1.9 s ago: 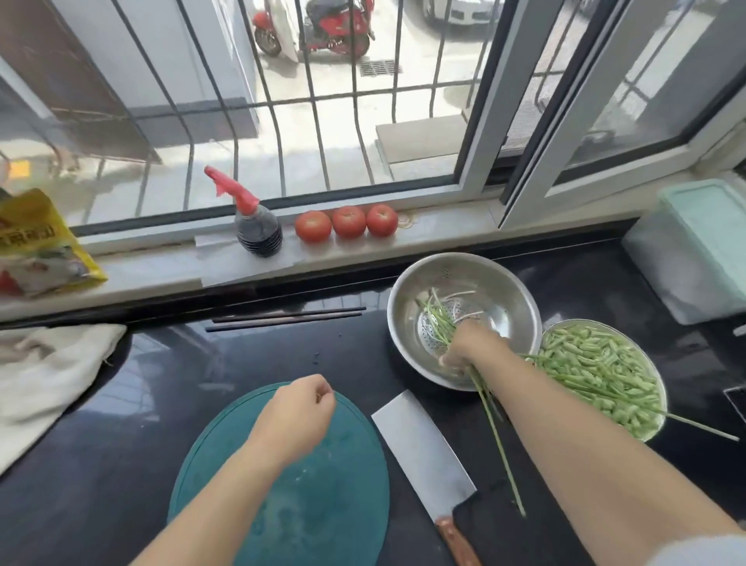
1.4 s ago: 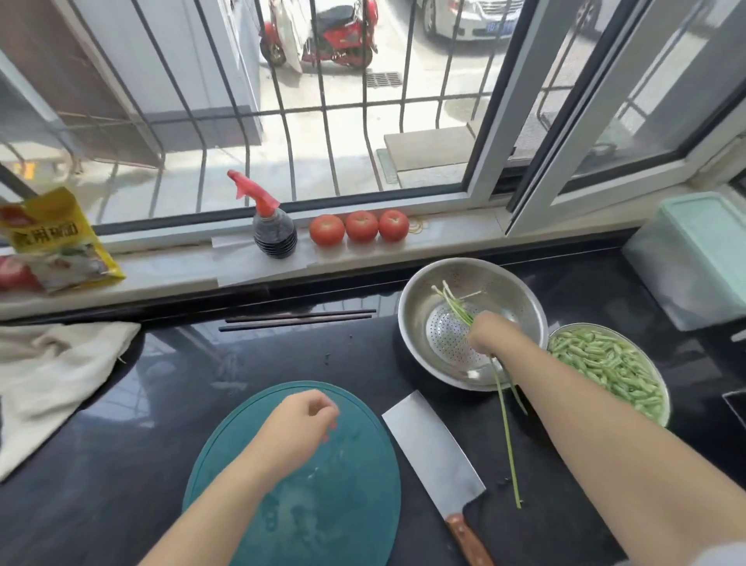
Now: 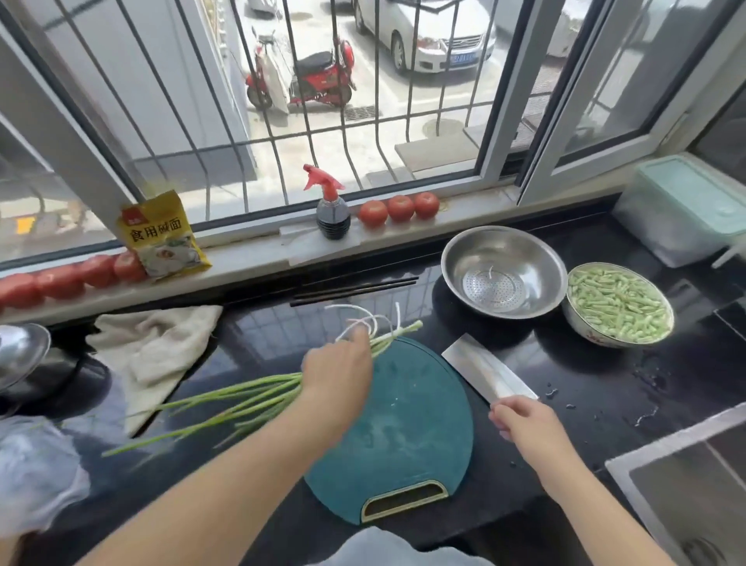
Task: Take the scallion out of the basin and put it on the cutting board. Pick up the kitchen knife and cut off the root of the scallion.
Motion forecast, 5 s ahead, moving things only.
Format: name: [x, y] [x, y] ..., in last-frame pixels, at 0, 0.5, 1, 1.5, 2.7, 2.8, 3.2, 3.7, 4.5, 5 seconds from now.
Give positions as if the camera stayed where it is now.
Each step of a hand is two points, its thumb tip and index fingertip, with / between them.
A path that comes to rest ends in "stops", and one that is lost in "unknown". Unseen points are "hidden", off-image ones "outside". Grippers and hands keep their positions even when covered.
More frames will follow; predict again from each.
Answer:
bunch of green scallions: [297, 383] [367, 429] [379, 409] [373, 409] [355, 436] [351, 439] [346, 441] [346, 442] [335, 448] [383, 412]
cleaver with wooden handle: [499, 383] [499, 383] [499, 383] [499, 383] [505, 388] [509, 392] [376, 436] [384, 446] [366, 422] [514, 411]
small white scallion piece: [491, 273] [491, 273] [484, 268] [475, 261] [362, 393] stops
left hand: [345, 364]/[355, 342] [418, 429]/[396, 398] [405, 406]/[393, 392] [389, 400]/[384, 391] [356, 462]/[362, 427] [356, 471]/[353, 427] [346, 469]/[343, 441] [337, 475]/[346, 444] [324, 467]/[326, 466] [407, 408]/[411, 407]
right hand: [496, 414]/[487, 413] [517, 356]/[506, 352] [496, 270]/[498, 272] [479, 261]/[487, 265] [530, 441]/[535, 404] [516, 439]/[521, 419] [404, 478]/[409, 491] [418, 497]/[410, 490] [388, 457]/[392, 463] [536, 454]/[545, 473]

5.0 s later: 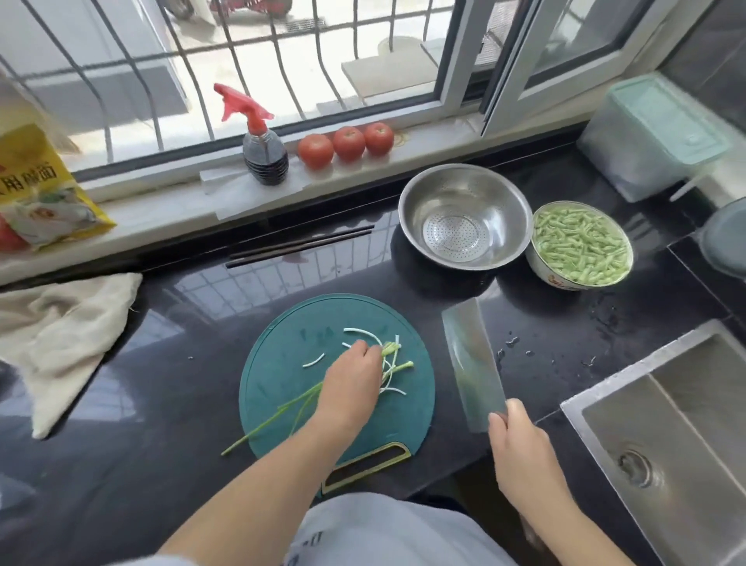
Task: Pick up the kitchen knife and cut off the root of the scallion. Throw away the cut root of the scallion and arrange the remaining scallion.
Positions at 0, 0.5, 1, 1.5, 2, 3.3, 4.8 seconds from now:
bunch of green scallions: [338, 383] [363, 368] [349, 396] [324, 411] [326, 409] [330, 410] [319, 415]
cleaver with wooden handle: [477, 371] [486, 360] [455, 361] [422, 374] [429, 332] [419, 332] [419, 332]
white scallion stalks: hidden hidden hidden hidden hidden [375, 385] [349, 364]
left hand: [365, 373]/[369, 373] [399, 389]/[354, 362] [344, 433]/[360, 409] [366, 418]/[339, 393] [342, 432]/[345, 402] [327, 435]/[342, 399] [357, 372]/[351, 388]
right hand: [499, 416]/[508, 436] [510, 395]/[527, 411] [478, 396]/[491, 409] [448, 407]/[460, 420] [449, 386]/[448, 348] [403, 363]/[391, 369] [364, 368]/[368, 372]

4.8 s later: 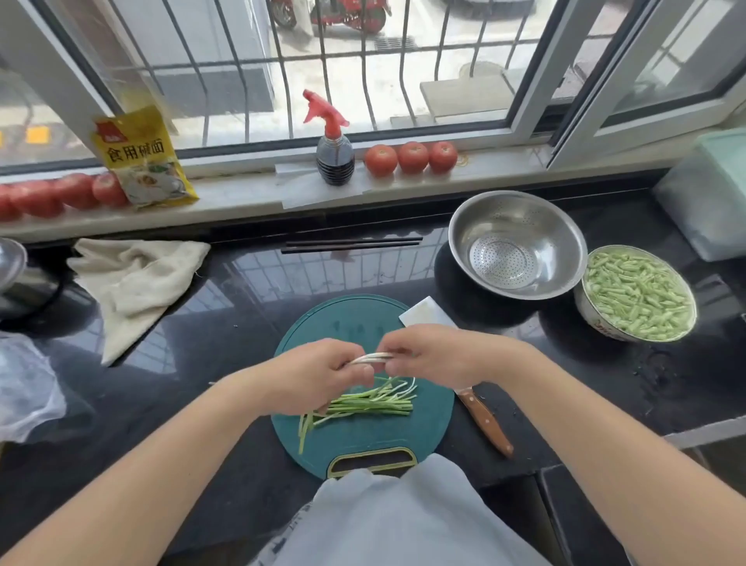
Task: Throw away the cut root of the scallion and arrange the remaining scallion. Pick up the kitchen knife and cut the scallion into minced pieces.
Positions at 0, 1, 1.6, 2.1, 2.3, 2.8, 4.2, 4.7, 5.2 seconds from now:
cleaver with wooden handle: [443, 344] [443, 344] [443, 344] [443, 344] [443, 344] [443, 344] [431, 313] [396, 323] [404, 316]
white scallion stalks: [371, 358] [335, 353] [273, 318] [278, 331] [267, 329] [224, 310] [351, 337] [343, 341] [341, 338]
left hand: [376, 367]/[368, 381] [338, 337]/[353, 342] [279, 289]/[290, 303] [270, 301]/[275, 309] [253, 297]/[266, 306] [242, 312]/[237, 314] [373, 354]/[372, 351] [365, 349]/[368, 349] [366, 349]/[365, 335]
right hand: [383, 364]/[387, 370] [342, 332]/[347, 351] [354, 355]/[344, 315] [350, 354]/[352, 353] [362, 365]/[352, 347] [369, 358]/[364, 350] [452, 364]/[452, 377] [419, 371]/[419, 382] [431, 370]/[435, 388]

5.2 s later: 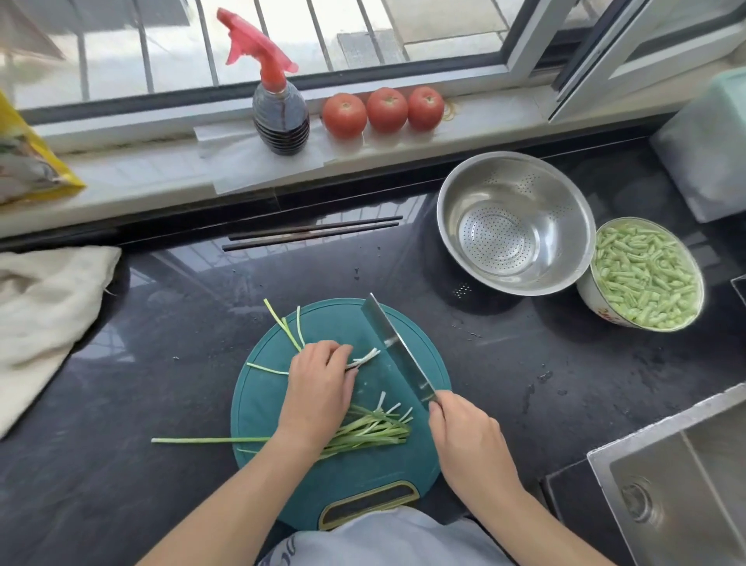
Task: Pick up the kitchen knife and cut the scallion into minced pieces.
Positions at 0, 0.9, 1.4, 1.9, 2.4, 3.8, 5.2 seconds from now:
cleaver with wooden handle: [402, 352] [380, 359] [394, 351] [387, 363] [391, 346] [375, 334] [360, 321]
left hand: [350, 372]/[346, 355] [348, 368]/[349, 367] [352, 368]/[354, 370] [361, 358]/[360, 365] [356, 364]/[357, 369] [357, 360]/[355, 372] [354, 362]/[352, 375]
right hand: [434, 403]/[442, 427] [407, 404]/[404, 405] [424, 399]/[428, 411] [423, 418]/[427, 431] [431, 397]/[435, 411] [412, 384]/[421, 402] [392, 367]/[399, 384]

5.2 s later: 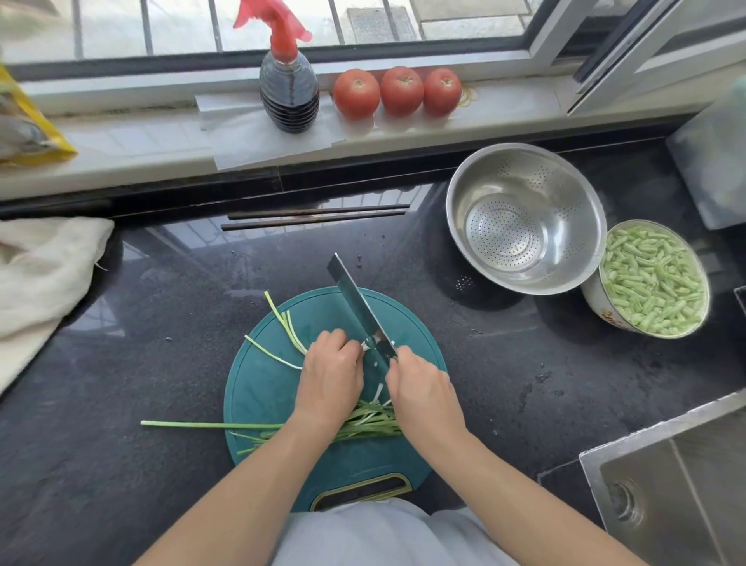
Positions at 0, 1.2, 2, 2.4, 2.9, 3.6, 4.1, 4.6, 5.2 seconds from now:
cleaver with wooden handle: [365, 313] [358, 333] [351, 331] [357, 308] [336, 310] [332, 309] [341, 328] [345, 308] [328, 329]
white scallion stalks: [315, 356] [311, 356] [307, 354] [304, 356] [301, 357] [297, 355] stops
left hand: [353, 352]/[350, 365] [348, 354]/[344, 365] [349, 356]/[344, 365] [341, 359]/[345, 355] [331, 368]/[338, 370] [338, 358]/[337, 369] [326, 369]/[331, 371] [342, 367]/[339, 362] [311, 369]/[317, 365]
right hand: [393, 360]/[399, 377] [392, 381]/[398, 397] [387, 376]/[392, 392] [387, 358]/[391, 374] [367, 359]/[372, 372] [363, 357]/[368, 371] [373, 378]/[377, 397] [371, 358]/[375, 371] [362, 380]/[368, 397]

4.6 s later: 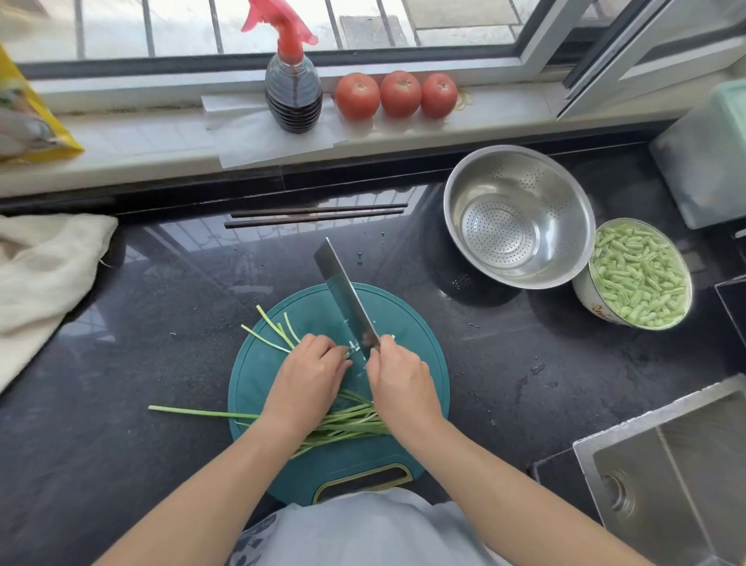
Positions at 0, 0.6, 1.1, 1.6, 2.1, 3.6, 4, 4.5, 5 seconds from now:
cleaver with wooden handle: [349, 301] [332, 322] [348, 310] [344, 294] [331, 302] [339, 300] [326, 321] [334, 326] [338, 307]
left hand: [345, 360]/[342, 355] [315, 362]/[320, 359] [319, 368]/[328, 358] [329, 370]/[332, 364] [328, 370]/[330, 371] [316, 367]/[319, 373] [316, 370]/[322, 372] [318, 365]/[317, 366] [310, 368]/[312, 372]
right hand: [374, 350]/[378, 363] [366, 371]/[371, 387] [380, 360]/[386, 376] [372, 341]/[378, 355] [363, 346]/[371, 360] [364, 346]/[367, 361] [360, 368]/[367, 383] [368, 373]/[373, 390] [368, 354]/[373, 370]

